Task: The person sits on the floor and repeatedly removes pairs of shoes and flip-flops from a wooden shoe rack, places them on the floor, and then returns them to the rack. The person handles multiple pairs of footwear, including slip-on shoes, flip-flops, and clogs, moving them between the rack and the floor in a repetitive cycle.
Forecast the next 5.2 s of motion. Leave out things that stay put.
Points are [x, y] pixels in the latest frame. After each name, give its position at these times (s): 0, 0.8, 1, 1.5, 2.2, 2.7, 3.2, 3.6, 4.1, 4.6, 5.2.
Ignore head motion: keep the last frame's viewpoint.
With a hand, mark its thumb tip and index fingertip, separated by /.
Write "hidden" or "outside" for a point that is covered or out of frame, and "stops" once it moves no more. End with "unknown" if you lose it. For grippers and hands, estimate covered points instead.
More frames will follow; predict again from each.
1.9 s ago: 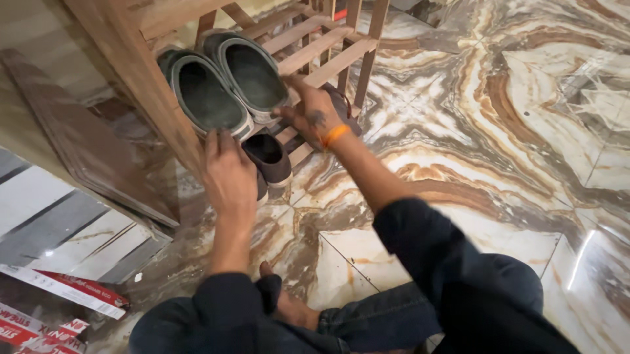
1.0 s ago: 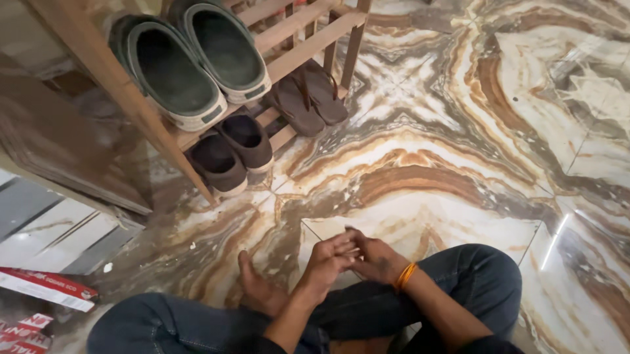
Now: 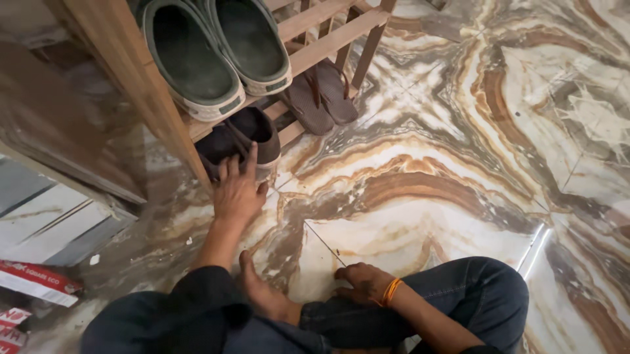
green and beige clog: [189, 59] [189, 59] [172, 55] [219, 91] [532, 217] [506, 237] [490, 226] stops
green and beige clog: [249, 39] [249, 39] [226, 18] [278, 58] [591, 213] [586, 295] outside stops
brown slip-on shoe: [219, 152] [227, 176] [251, 211] [260, 211] [279, 211] [446, 169] [588, 259] outside [625, 313] stops
brown slip-on shoe: [256, 133] [273, 144] [306, 193] [314, 197] [323, 202] [465, 167] [551, 218] [580, 269] [571, 260] stops
brown flip-flop: [308, 103] [308, 103] [308, 103] [308, 103] [308, 103] [308, 103] [308, 103] [308, 103] [308, 103] [303, 108] [353, 135]
brown flip-flop: [334, 92] [334, 92] [334, 92] [334, 92] [334, 92] [334, 92] [334, 92] [334, 92] [334, 92] [334, 90] [381, 140]
left hand: [266, 186]/[253, 144] [291, 211]/[290, 207] [322, 247]/[314, 232] [333, 252]/[317, 233] [337, 246]/[317, 240] [466, 181]/[449, 180] [559, 225]/[569, 232] [553, 256]/[552, 249] [309, 252]/[297, 239] [295, 271]/[278, 248] [318, 275]/[297, 239]
right hand: [337, 293]/[337, 278] [263, 174]/[271, 171] [191, 61]/[188, 34] [237, 93]/[232, 74] [572, 215]/[565, 206] [513, 298]/[502, 287] [527, 336]/[515, 328] [595, 313]/[579, 301] [351, 206]/[352, 192] [305, 107]/[308, 95] [376, 131]/[374, 127]

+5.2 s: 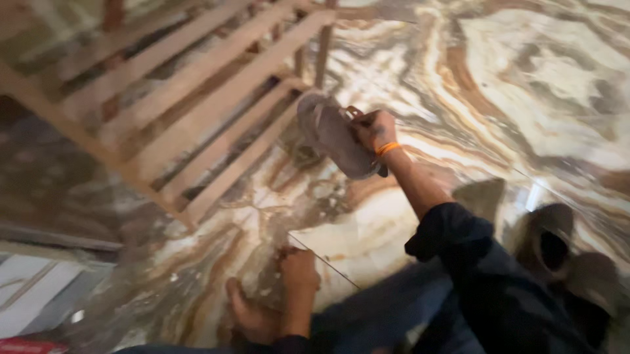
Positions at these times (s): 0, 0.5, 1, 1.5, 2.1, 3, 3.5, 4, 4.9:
green and beige clog: [479, 200] [479, 200] [479, 200] [484, 209] [446, 175] [440, 203] stops
green and beige clog: outside outside outside outside outside outside outside outside [369, 182]
brown flip-flop: [333, 136] [515, 193] [525, 225] stops
brown flip-flop: [362, 138] [573, 194] [563, 249] stops
left hand: [318, 281]/[291, 248] [321, 285]/[289, 243] [322, 280]/[291, 241] [294, 264]/[290, 249] [284, 281]/[277, 257] [292, 278]/[286, 261] [282, 266]/[287, 257] [288, 277]/[284, 264] [296, 266]/[289, 258]
right hand: [357, 125]/[354, 121] [553, 198]/[545, 186] [521, 282]/[505, 276] [501, 238]/[513, 228] [451, 184]/[456, 177] [437, 162]/[442, 157] [617, 267]/outside [616, 290]/outside [381, 192]/[373, 182]

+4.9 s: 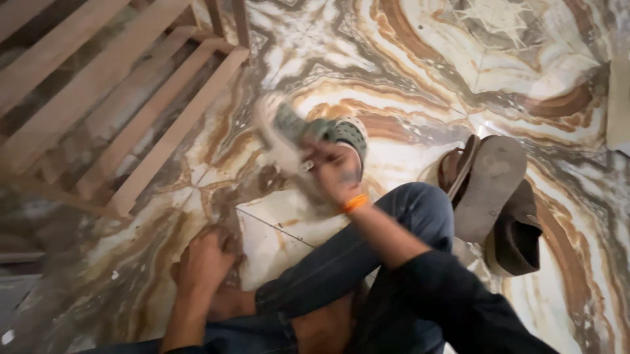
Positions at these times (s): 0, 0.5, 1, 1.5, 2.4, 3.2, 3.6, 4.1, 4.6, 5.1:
green and beige clog: [348, 140] [325, 173] [331, 168] [291, 191] [271, 194] [272, 193] stops
green and beige clog: [293, 143] [245, 202] [244, 201] [229, 214] [230, 208] stops
left hand: [235, 239]/[229, 233] [231, 228]/[226, 216] [248, 214]/[224, 185] [216, 228]/[206, 233] [227, 232]/[218, 240] [229, 230]/[218, 239] [229, 232]/[216, 238] [234, 231]/[220, 241] [239, 235]/[225, 244] [243, 242]/[228, 246]
right hand: [313, 153]/[303, 143] [317, 155]/[313, 143] [339, 159]/[342, 148] [308, 183]/[314, 163] [295, 199]/[307, 193] [297, 197]/[305, 191] [299, 191]/[305, 190] [291, 199]/[306, 190] [292, 203]/[313, 207] [316, 221]/[315, 210]

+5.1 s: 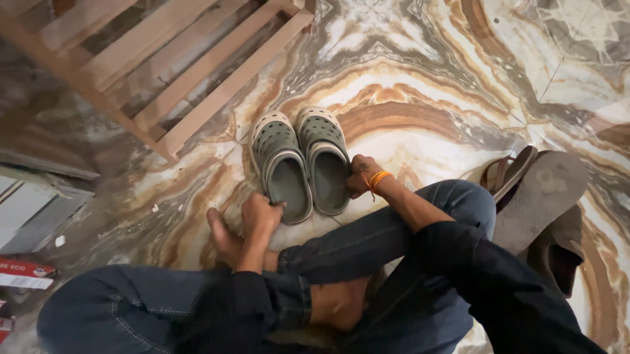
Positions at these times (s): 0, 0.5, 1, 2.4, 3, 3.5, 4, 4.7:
green and beige clog: [324, 160] [321, 150] [322, 154] [300, 95] [223, 74] [196, 69] [196, 69] [207, 71]
green and beige clog: [282, 166] [278, 156] [279, 159] [248, 110] [187, 102] [176, 111] [169, 102] [161, 102]
left hand: [285, 203]/[270, 205] [282, 195]/[269, 198] [283, 196]/[269, 202] [257, 172]/[249, 170] [187, 132]/[181, 142] [180, 135]/[169, 133] [198, 145]/[199, 138] [213, 125]/[213, 97]
right hand: [356, 198]/[357, 187] [347, 176]/[353, 177] [352, 186]/[352, 175] [329, 145]/[332, 147] [265, 87]/[263, 88] [249, 80]/[250, 69] [288, 201]/[284, 194] [322, 218]/[322, 211]

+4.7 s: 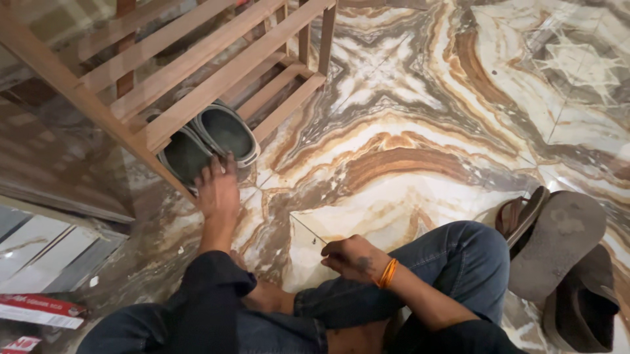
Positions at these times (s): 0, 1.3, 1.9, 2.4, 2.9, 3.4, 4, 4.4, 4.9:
brown slip-on shoe: hidden hidden hidden [563, 202] [545, 223] [536, 226] stops
brown flip-flop: [521, 215] [521, 215] [521, 215] [452, 153] [415, 150] [415, 150] [415, 150] [415, 150] [365, 161]
brown flip-flop: [556, 243] [556, 243] [556, 243] [481, 184] [479, 199] [476, 197] [480, 182] [462, 166] [405, 163]
left hand: [228, 177]/[229, 154] [289, 239]/[284, 232] [288, 242]/[284, 236] [283, 240]/[280, 230] [286, 240]/[279, 234] [281, 244]/[275, 239] [272, 258]/[270, 244] [277, 281]/[277, 266] [280, 276]/[283, 269]
right hand: [324, 263]/[324, 256] [364, 224]/[362, 211] [607, 278]/[580, 281] [553, 184]/[521, 182] [519, 247]/[541, 255] [490, 200]/[492, 207] [509, 152]/[495, 150] [450, 128]/[451, 135] [381, 151]/[387, 149]

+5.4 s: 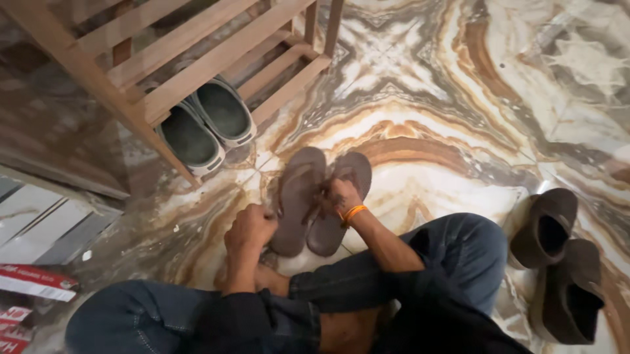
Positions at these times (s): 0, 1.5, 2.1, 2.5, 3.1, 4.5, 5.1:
brown flip-flop: [297, 200] [294, 206] [293, 208] [303, 189] [304, 103] [285, 73] [282, 71]
brown flip-flop: [340, 202] [331, 195] [330, 192] [341, 176] [328, 65] [317, 56] [317, 56]
left hand: [271, 220]/[268, 217] [281, 206]/[277, 206] [272, 195]/[269, 208] [267, 195]/[266, 207] [292, 230]/[283, 222] [299, 232]/[289, 222] [295, 243]/[277, 224]
right hand: [317, 197]/[320, 191] [342, 183]/[346, 180] [305, 197]/[318, 201] [322, 179]/[326, 180] [319, 82]/[328, 89] [290, 107]/[284, 91] [278, 97]/[270, 79]

